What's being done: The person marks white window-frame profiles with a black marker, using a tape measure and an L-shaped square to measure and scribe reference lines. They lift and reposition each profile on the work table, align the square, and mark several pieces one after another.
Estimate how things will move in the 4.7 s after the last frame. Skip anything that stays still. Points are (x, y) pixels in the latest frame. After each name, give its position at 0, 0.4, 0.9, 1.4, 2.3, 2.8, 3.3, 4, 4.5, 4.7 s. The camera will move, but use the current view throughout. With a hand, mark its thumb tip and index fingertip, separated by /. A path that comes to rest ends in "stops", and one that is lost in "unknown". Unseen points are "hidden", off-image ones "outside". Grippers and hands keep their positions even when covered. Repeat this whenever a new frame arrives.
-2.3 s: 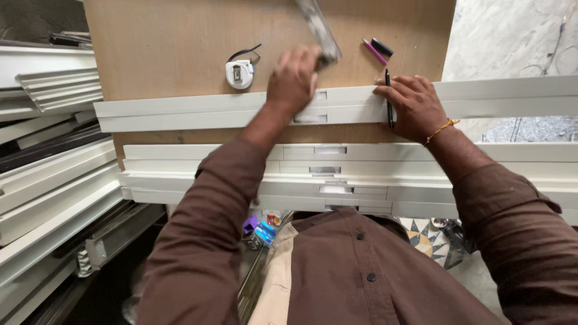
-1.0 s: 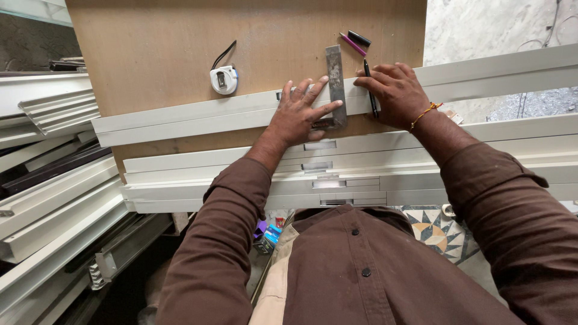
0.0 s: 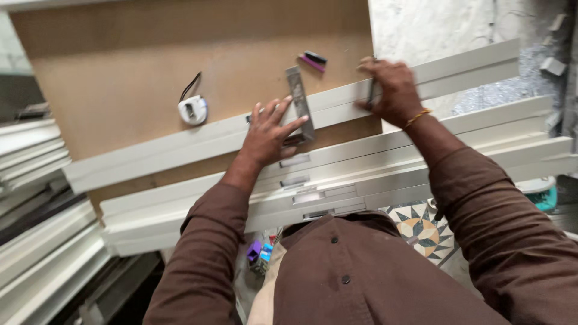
metal L-shaped try square: (301, 110) (301, 110) (301, 103) (304, 105) (306, 105) (306, 105) (306, 104) (259, 48) (258, 77) (258, 77)
black marker pen: (372, 88) (544, 62) (542, 48) (538, 37) (322, 108) (329, 129) (336, 144) (333, 86) (355, 132) (357, 199)
pair of white slotted window-frame profiles: (280, 122) (281, 122) (279, 112) (279, 120) (278, 121) (278, 121) (278, 121) (281, 116) (279, 155) (282, 188)
left hand: (293, 152)/(307, 118) (296, 150)/(309, 116) (292, 144)/(304, 110) (296, 147)/(306, 115) (295, 149)/(306, 115) (299, 149)/(307, 115) (294, 150)/(306, 116) (265, 78)/(251, 57) (244, 190)/(254, 180) (207, 210)/(231, 178)
right hand: (360, 104)/(365, 67) (516, 45)/(540, 37) (517, 32)/(542, 25) (519, 24)/(535, 17) (320, 112)/(316, 99) (326, 133)/(322, 120) (333, 146)/(328, 134) (332, 128)/(317, 84) (354, 182)/(343, 135) (353, 242)/(345, 200)

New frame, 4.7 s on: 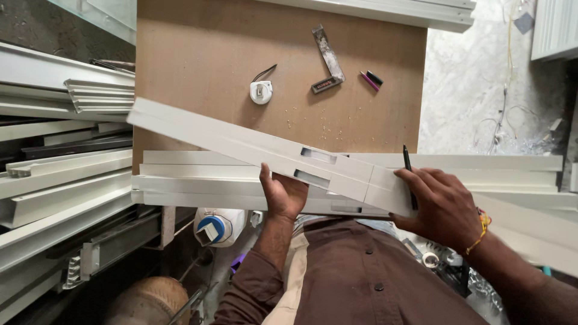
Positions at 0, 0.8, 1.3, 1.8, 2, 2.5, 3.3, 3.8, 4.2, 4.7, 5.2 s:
black marker pen: (409, 174) outside outside outside outside outside outside outside outside outside outside
pair of white slotted window-frame profiles: (327, 171) (416, 238) (486, 308) (495, 322) (492, 323) (486, 324) (480, 322) (472, 315) (461, 307) stops
left hand: (264, 167)/(288, 149) (383, 216)/(416, 162) (500, 288)/(538, 238) (514, 309)/(553, 253) (510, 311)/(547, 253) (500, 315)/(535, 259) (495, 312)/(529, 259) (485, 304)/(523, 255) (477, 299)/(514, 249) (475, 296)/(511, 248) (475, 295)/(510, 247)
right hand: (394, 214)/(400, 171) outside outside outside outside outside outside outside outside outside outside

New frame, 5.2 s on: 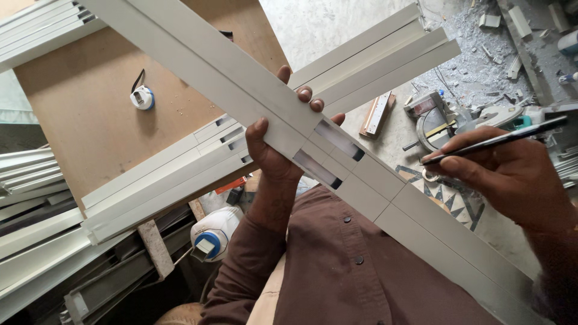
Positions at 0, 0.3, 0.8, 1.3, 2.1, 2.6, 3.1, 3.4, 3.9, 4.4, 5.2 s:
black marker pen: (492, 142) (432, 145) (416, 126) (410, 130) (425, 143) (440, 160) (497, 157) (441, 248) hidden hidden hidden
pair of white slotted window-frame profiles: (334, 159) (335, 160) (338, 159) (337, 159) (335, 158) (334, 157) (329, 152) (329, 101) (410, 117) (426, 116) (513, 93)
left hand: (262, 124)/(285, 71) (263, 121)/(289, 69) (266, 122)/(289, 68) (265, 122)/(290, 68) (265, 121)/(289, 69) (265, 121)/(288, 70) (257, 117)/(278, 69) (239, 82)/(245, 34) (347, 159)/(306, 72) (385, 205)/(389, 150) (446, 163)/(446, 87)
right hand: (446, 164)/(442, 154) (412, 158)/(396, 156) (400, 142)/(399, 137) (391, 148)/(391, 140) (406, 162)/(405, 155) (423, 177)/(423, 169) (494, 157)/(487, 154) (434, 259)/(413, 252) (528, 95)/(499, 82) outside outside

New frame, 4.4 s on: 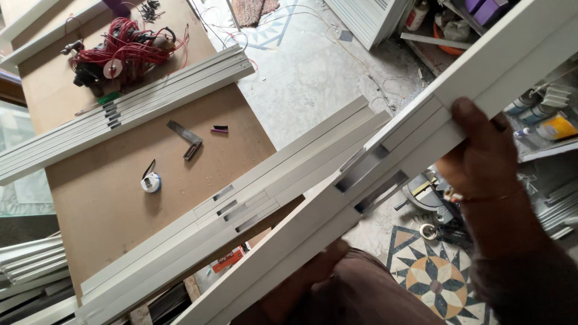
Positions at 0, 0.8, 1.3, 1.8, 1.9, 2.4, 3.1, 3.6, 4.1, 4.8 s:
black marker pen: hidden hidden (323, 181) (359, 202) (360, 213) (381, 234) (374, 191) (349, 181) stops
pair of white slotted window-frame profiles: (377, 175) (411, 153) (332, 231) (310, 229) (312, 232) (331, 239) (345, 238) stops
left hand: (364, 255)/(359, 206) (393, 209)/(378, 153) (317, 207)/(320, 195) (268, 207)/(274, 199) (271, 211)/(277, 202) (270, 206)/(277, 200) (294, 201)/(299, 197) (297, 201)/(305, 198) stops
right hand: (462, 102)/(461, 86) (432, 121)/(433, 90) (300, 210)/(294, 195) (363, 204)/(354, 206) (359, 237)/(349, 215) (369, 254)/(366, 242) (362, 203)/(354, 201) (334, 199)/(332, 194) stops

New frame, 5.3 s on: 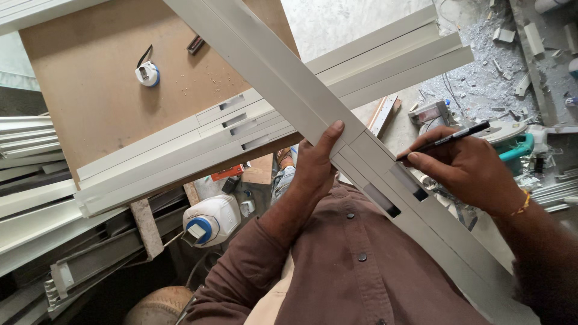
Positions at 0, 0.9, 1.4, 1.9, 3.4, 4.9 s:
black marker pen: (443, 142) (414, 117) (403, 111) (401, 111) (422, 132) (316, 129)
pair of white slotted window-frame profiles: (387, 183) (388, 182) (386, 181) (387, 181) (388, 180) (266, 129)
left hand: (337, 125)/(342, 122) (341, 124)/(345, 120) (339, 124)/(345, 123) (340, 122)/(345, 121) (338, 121)/(343, 120) (220, 97)/(230, 101)
right hand: (415, 158)/(416, 152) (403, 119)/(389, 124) (395, 117)/(388, 117) (392, 119)/(387, 117) (412, 142)/(407, 145) (326, 169)/(310, 133)

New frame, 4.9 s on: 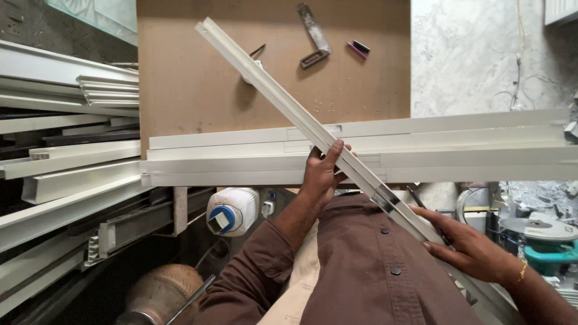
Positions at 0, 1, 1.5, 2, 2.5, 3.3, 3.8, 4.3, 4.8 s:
black marker pen: (421, 204) (370, 128) (348, 96) (348, 104) (344, 121) (357, 86) (349, 86) (342, 86) (345, 93)
pair of white slotted window-frame profiles: (370, 185) (308, 133) (315, 118) (310, 123) (315, 132) (313, 127) (313, 119) (313, 121) (311, 126)
left hand: (339, 142)/(338, 142) (258, 116)/(262, 112) (271, 115)/(273, 113) (277, 142)/(262, 137) (288, 145)/(275, 119) (286, 147)/(280, 145) (290, 148)/(284, 139) (287, 144)/(289, 135) (279, 124)/(271, 113)
right hand: (422, 247)/(410, 203) (370, 139)/(359, 130) (354, 137)/(339, 95) (356, 141)/(338, 105) (351, 146)/(339, 120) (346, 111)/(348, 100) (343, 117)/(343, 97) (346, 120)/(339, 99) (347, 122)/(342, 106)

